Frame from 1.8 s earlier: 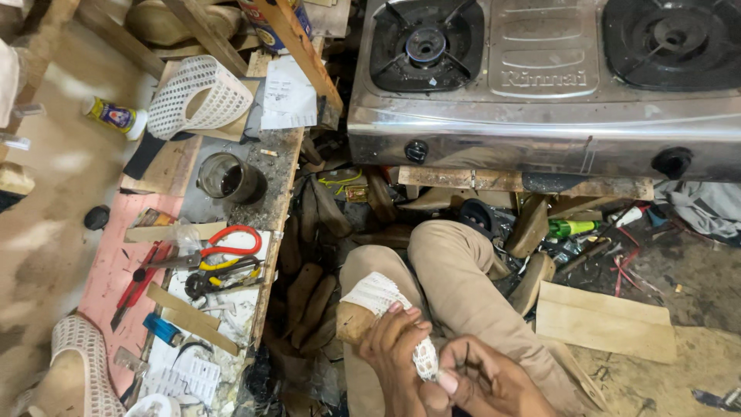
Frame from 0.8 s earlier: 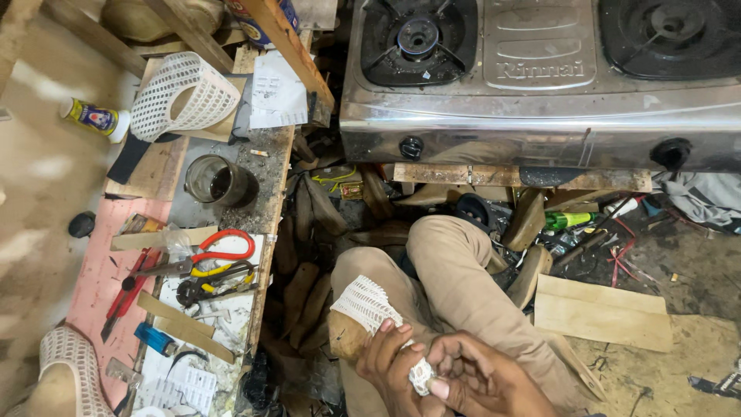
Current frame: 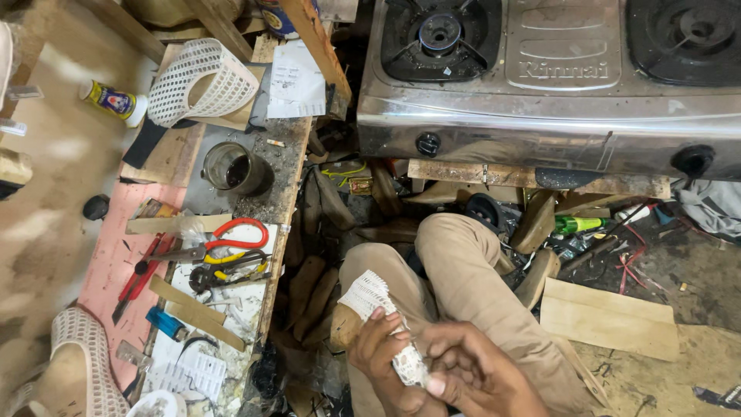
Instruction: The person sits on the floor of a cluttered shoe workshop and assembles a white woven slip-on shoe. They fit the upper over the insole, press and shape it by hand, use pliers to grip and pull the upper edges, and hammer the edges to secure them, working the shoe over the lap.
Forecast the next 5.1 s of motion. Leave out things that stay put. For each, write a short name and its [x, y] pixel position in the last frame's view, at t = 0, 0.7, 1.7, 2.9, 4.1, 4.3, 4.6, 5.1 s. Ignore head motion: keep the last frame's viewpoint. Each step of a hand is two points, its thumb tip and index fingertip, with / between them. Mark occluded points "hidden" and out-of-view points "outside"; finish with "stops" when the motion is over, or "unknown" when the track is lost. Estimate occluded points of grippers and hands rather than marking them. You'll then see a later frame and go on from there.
white woven slip-on shoe on a wooden last: [376, 324] [377, 324] [369, 317] [379, 316] [464, 294] stops
left hand: [427, 366]/[405, 334] [397, 401]/[412, 329] [385, 355]/[394, 327] [346, 304]/[397, 284] [438, 237]/[454, 227] [442, 241]/[454, 232] [449, 241]/[462, 231] [449, 245]/[462, 234]
right hand: [436, 383]/[431, 340] [433, 378]/[431, 360] [420, 355]/[415, 357] [402, 315]/[412, 280] [454, 244]/[450, 236] [468, 242]/[449, 238] [460, 243]/[459, 235] [465, 246]/[448, 243]

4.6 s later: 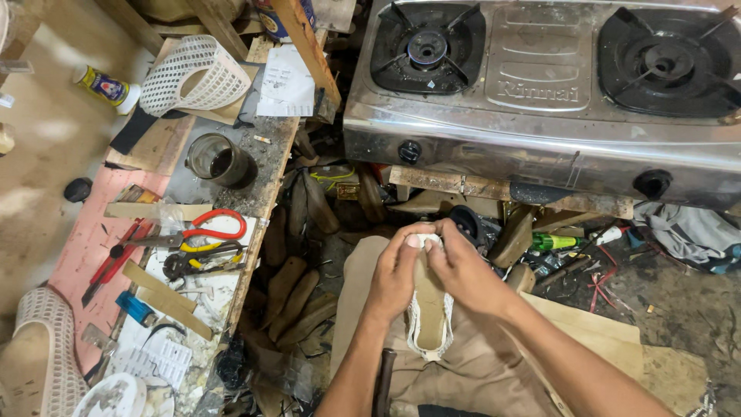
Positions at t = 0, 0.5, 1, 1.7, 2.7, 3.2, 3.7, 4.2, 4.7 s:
white woven slip-on shoe on a wooden last: [430, 298] [428, 295] [427, 295] [418, 292] [419, 302] [415, 301] [413, 302] [411, 308] [321, 284]
dark metal cobbler's hammer: [384, 387] [384, 387] [384, 387] [384, 387] [452, 261] [458, 251] [425, 249] [426, 249] [449, 280]
left hand: [415, 239]/[429, 231] [415, 243]/[428, 234] [415, 243]/[424, 234] [401, 239]/[416, 226] [392, 236]/[410, 238] [385, 237]/[399, 239] [366, 239]/[396, 235] [383, 237]/[395, 238] [286, 236]/[294, 228]
right hand: [426, 242]/[427, 236] [429, 244]/[415, 241] [428, 244]/[417, 243] [428, 327]/[425, 306] [452, 281]/[455, 272] [439, 263]/[439, 241] [424, 271]/[421, 250] [427, 273]/[433, 273] [458, 302]/[418, 299]

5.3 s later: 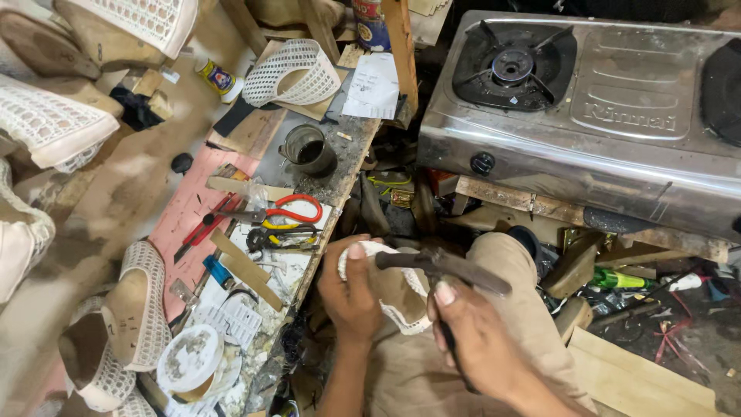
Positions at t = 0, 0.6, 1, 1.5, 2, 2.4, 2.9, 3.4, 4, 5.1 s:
white woven slip-on shoe on a wooden last: [391, 287] [382, 277] [382, 278] [375, 281] [376, 301] [447, 319] [434, 322] [459, 329] [434, 287] [425, 279]
dark metal cobbler's hammer: [442, 268] [467, 276] [450, 277] [449, 258] [398, 382] stops
left hand: [354, 248]/[364, 239] [351, 233]/[356, 228] [350, 236]/[355, 232] [341, 243]/[350, 238] [351, 250]/[324, 231] [356, 245]/[381, 213] [356, 249]/[390, 248] [438, 299]/[459, 270] [384, 244]/[426, 230] [390, 251]/[375, 251]
right hand: [448, 300]/[438, 329] [468, 299]/[448, 320] [438, 293]/[420, 311] [448, 286]/[429, 306] [469, 364]/[463, 327] [503, 349]/[508, 319] [477, 381]/[486, 340] [484, 322]/[496, 263] [486, 325]/[469, 302] [446, 356]/[476, 280]

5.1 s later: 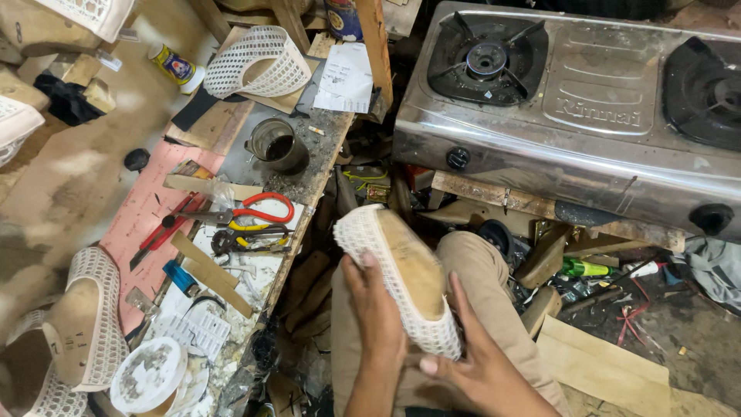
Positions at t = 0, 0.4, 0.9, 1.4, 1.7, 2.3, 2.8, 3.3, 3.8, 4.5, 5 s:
white woven slip-on shoe on a wooden last: [402, 281] [482, 242] [513, 39] [476, 184] [442, 235] [433, 266] [430, 279] [427, 285] [416, 291] [377, 291] [382, 288]
left hand: [365, 253]/[349, 252] [385, 251]/[391, 239] [431, 249]/[434, 242] [436, 207]/[415, 181] [446, 201]/[414, 166] [444, 253]/[412, 201] [441, 279]/[414, 219] [434, 267]/[427, 232] [413, 254]/[386, 212] [353, 251]/[329, 234] [381, 288]/[371, 246]
right hand: [424, 361]/[453, 281] [510, 270]/[468, 268] [515, 92]/[554, 16] [526, 185]/[492, 174] [476, 246]/[463, 198] [437, 245]/[416, 195] [422, 236]/[388, 217] [428, 253]/[394, 238] [429, 241]/[404, 195] [388, 297]/[386, 261] [385, 274]/[366, 237]

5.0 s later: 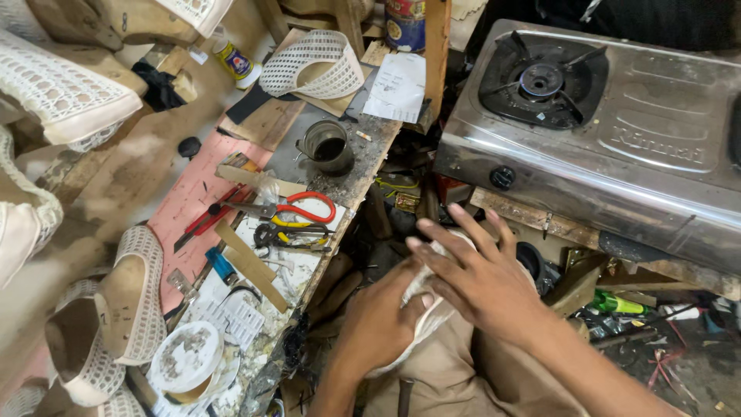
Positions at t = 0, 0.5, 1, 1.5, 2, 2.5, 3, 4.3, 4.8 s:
white woven slip-on shoe on a wooden last: [431, 301] [421, 311] [426, 287] [394, 302] [401, 299] [388, 293] [407, 290] [477, 312] [489, 320]
dark metal pincer pliers: [285, 235] [285, 235] [265, 230] [444, 277] [443, 325] [409, 335] [273, 214] [282, 214] [282, 214]
left hand: [428, 301]/[420, 257] [413, 318]/[395, 286] [408, 317]/[394, 298] [395, 306]/[383, 264] [393, 313]/[381, 269] [380, 288]/[366, 265] [397, 305]/[382, 286] [460, 322]/[461, 291] [483, 318]/[471, 277]
right hand: [436, 287]/[424, 248] [423, 300]/[413, 286] [281, 235]/[283, 224] [418, 296]/[427, 283] [424, 309]/[414, 336] [396, 340]/[392, 317] [292, 223]/[274, 199] [501, 320]/[467, 279] [511, 327]/[486, 289]

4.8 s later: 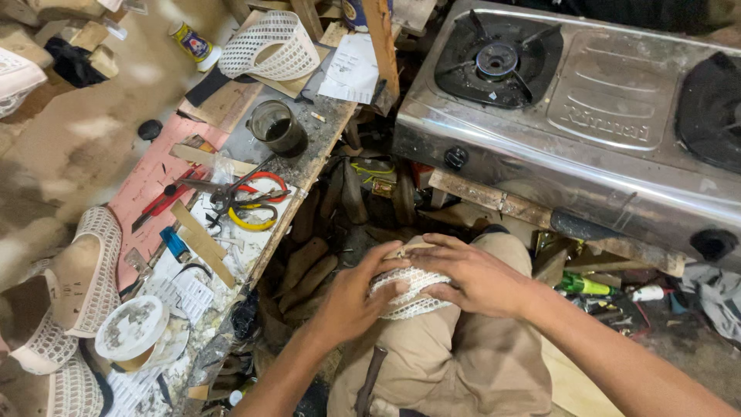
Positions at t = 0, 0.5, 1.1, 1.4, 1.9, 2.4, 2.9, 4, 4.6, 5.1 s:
white woven slip-on shoe on a wooden last: [411, 290] [440, 286] [434, 276] [419, 276] [407, 268] [386, 268] [380, 281] [400, 301] [384, 285] [511, 78]
left hand: [401, 287]/[396, 249] [423, 295]/[435, 250] [428, 268]/[404, 231] [418, 236]/[385, 193] [408, 232]/[373, 194] [384, 223]/[361, 193] [363, 240]/[337, 211] [376, 258]/[361, 224] [332, 239]/[390, 237] [393, 259]/[405, 244]
right hand: [433, 297]/[413, 262] [449, 290]/[440, 251] [434, 297]/[452, 241] [424, 291]/[437, 242] [411, 290]/[421, 235] [396, 333]/[402, 273] [404, 281]/[397, 251] [424, 328]/[424, 286] [383, 356]/[420, 281] [493, 119]/[536, 93]

